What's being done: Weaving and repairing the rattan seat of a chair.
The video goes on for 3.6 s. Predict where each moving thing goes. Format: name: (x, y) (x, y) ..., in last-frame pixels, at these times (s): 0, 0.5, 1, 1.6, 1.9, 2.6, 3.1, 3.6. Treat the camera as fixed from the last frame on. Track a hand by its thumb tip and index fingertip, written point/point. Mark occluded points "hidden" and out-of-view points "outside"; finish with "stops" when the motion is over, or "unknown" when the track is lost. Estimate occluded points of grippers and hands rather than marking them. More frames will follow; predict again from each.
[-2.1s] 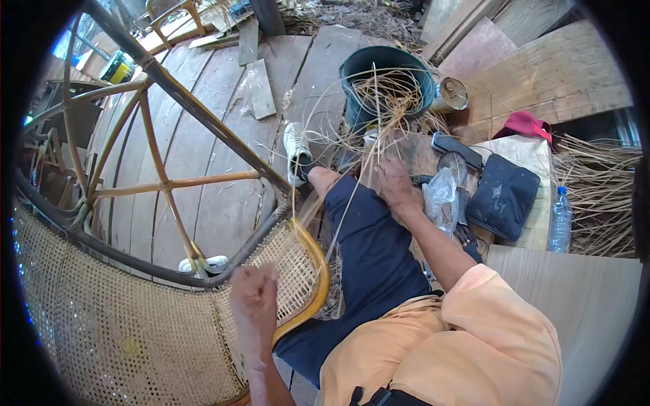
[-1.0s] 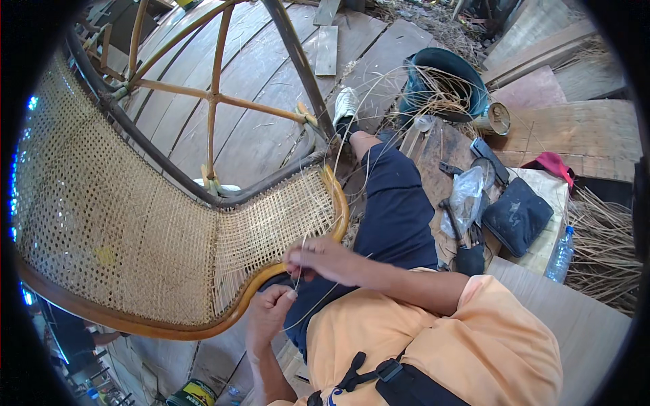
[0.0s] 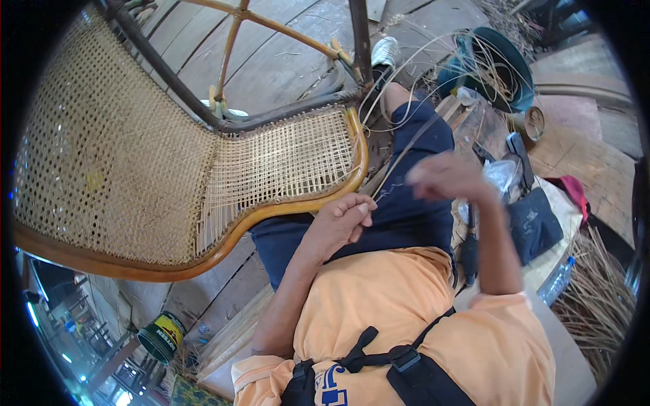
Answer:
long thin rattan strand: (406, 150) (421, 148) (385, 188) (387, 184) (388, 181) (384, 171) (406, 143) (378, 219)
left hand: (366, 205)/(372, 208) (336, 234)/(337, 238) (314, 254)/(317, 255) (299, 261)/(301, 264) (297, 266)/(298, 268) (256, 293)/(259, 293) (303, 221)/(307, 208) (293, 218)/(300, 233)
right hand: (416, 186)/(416, 188) (396, 165)/(392, 168) (413, 153)/(404, 156) (424, 143)/(412, 148) (425, 138)/(417, 143) (433, 119)/(428, 122) (341, 222)/(338, 216) (390, 230)/(385, 219)

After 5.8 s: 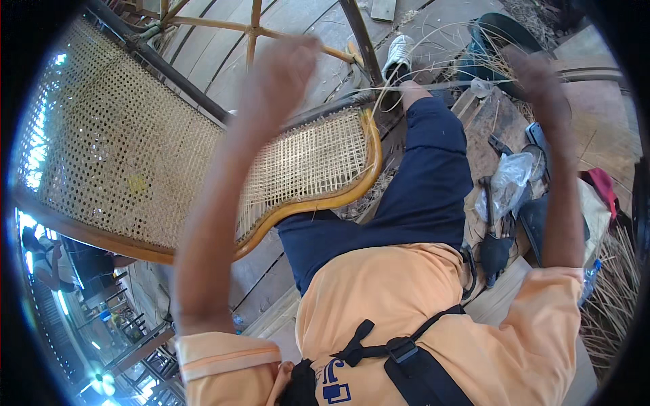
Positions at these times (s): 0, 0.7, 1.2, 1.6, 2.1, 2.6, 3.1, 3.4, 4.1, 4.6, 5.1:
long thin rattan strand: (406, 88) (377, 207) (400, 143) (417, 127) (418, 120) (394, 98) (393, 116) (398, 114) (391, 101) (377, 138) (366, 127)
small knife with dark handle: hidden hidden hidden hidden hidden hidden hidden hidden hidden (336, 218) (323, 231)
metal cutting pliers: hidden hidden (465, 267) (471, 254) (482, 249) (476, 246) stops
left hand: (318, 56)/(314, 44) (306, 246)/(309, 249) (338, 224)/(345, 224) (347, 208)/(355, 208) (343, 197)/(346, 202) (313, 183)/(316, 189) (316, 176)/(317, 185) (323, 182)/(327, 188) (328, 185)/(333, 177) (356, 220)/(366, 211) (333, 232)/(345, 230)
right hand: (521, 69)/(509, 50) (418, 187)/(424, 185) (517, 168)/(517, 158) (462, 261)/(464, 260) (471, 252)/(476, 261) (537, 234)/(538, 230) (454, 299)/(461, 294) (452, 297)/(456, 289) (457, 303)/(462, 298) (359, 248)/(356, 224) (345, 213)/(341, 202)

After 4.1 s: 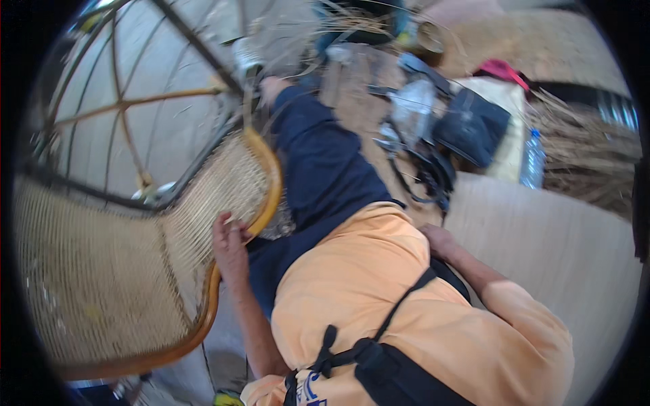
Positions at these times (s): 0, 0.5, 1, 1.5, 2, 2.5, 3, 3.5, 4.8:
long thin rattan strand: (249, 112) (253, 145) (237, 138) (263, 107) (272, 86) (263, 90) (263, 99) (268, 100) (269, 102)
small knife with dark handle: hidden (262, 245) (259, 265) (248, 259) (225, 232) (220, 230) (232, 192) (261, 196) (262, 197)
left hand: (235, 224)/(235, 213) (281, 232)/(283, 219) (268, 259)/(278, 251) (245, 248)/(256, 243) (228, 236)/(226, 240) (220, 234)/(218, 240) (228, 193)/(229, 195) (260, 198)/(254, 204) (258, 200)/(258, 210)
right hand: (421, 244)/(422, 236) (302, 256)/(283, 237) (266, 231)/(255, 224) (277, 170)/(274, 167) (375, 20)/(369, 15) (263, 169)/(266, 164) (269, 174)/(276, 170) (273, 177)/(278, 175) (279, 173)/(284, 174)

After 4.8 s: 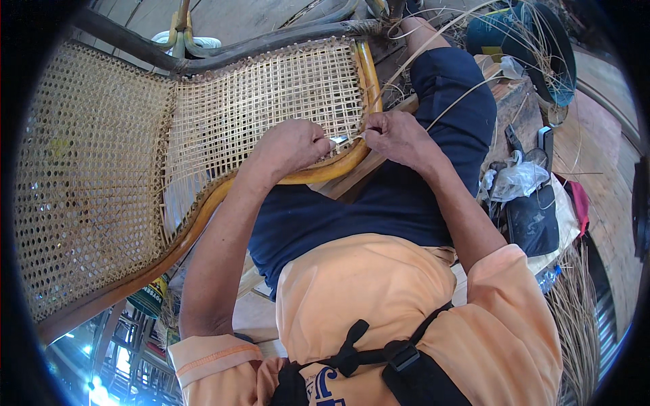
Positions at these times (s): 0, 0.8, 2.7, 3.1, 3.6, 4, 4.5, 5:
left hand: (326, 143)/(315, 150) (326, 140)/(315, 140) (331, 138)/(320, 136) (329, 142)/(317, 139) (334, 138)/(325, 133) (329, 143)/(318, 142) stops

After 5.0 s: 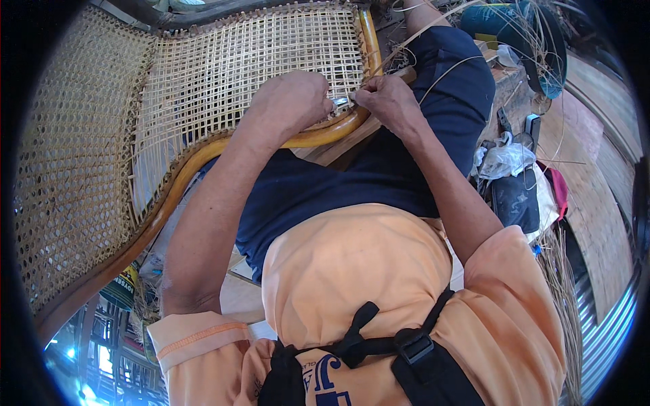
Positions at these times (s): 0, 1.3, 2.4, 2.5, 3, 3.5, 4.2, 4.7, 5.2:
long thin rattan strand: (419, 33) (420, 31) (421, 30) (419, 30) (426, 26) (438, 31) (435, 30) (433, 35) (428, 34)
small knife with dark handle: (335, 103) (335, 100) (333, 100) (333, 100) (246, 113) (316, 100) (316, 103) stops
left hand: (324, 102)/(310, 104) (322, 102)/(314, 101) (326, 100)/(318, 93) (329, 98)/(319, 91) (251, 108)/(229, 106) (305, 99)/(294, 100) (311, 103)/(295, 103) stops
right hand: (355, 94)/(363, 98) (372, 95)/(368, 92) (366, 95)/(366, 94) (362, 95)/(363, 96) (347, 74)/(347, 67) (344, 77)/(346, 75) (342, 80)/(342, 75) (343, 79)/(340, 77) (339, 83)/(340, 79)

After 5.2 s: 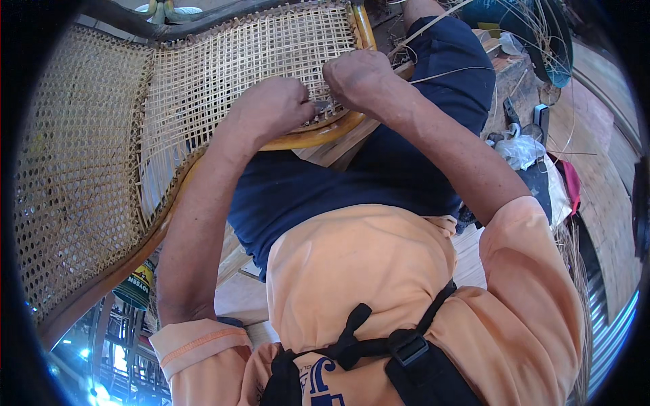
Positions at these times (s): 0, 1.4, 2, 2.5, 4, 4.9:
long thin rattan strand: (427, 26) (437, 30) (441, 31) (435, 30) (425, 30) (420, 30)
small knife with dark handle: (316, 106) (322, 103) (322, 103) (320, 102) (321, 100) (250, 100)
left hand: (314, 103)/(297, 107) (318, 103)/(305, 100) (316, 104)/(304, 101) (313, 105)/(304, 101) (318, 106)/(304, 108) (243, 101)/(217, 111)
right hand: (339, 81)/(340, 77) (345, 80)/(353, 78) (349, 80)/(355, 80) (346, 81)/(353, 81) (339, 83)/(338, 82) (273, 85)/(278, 81)

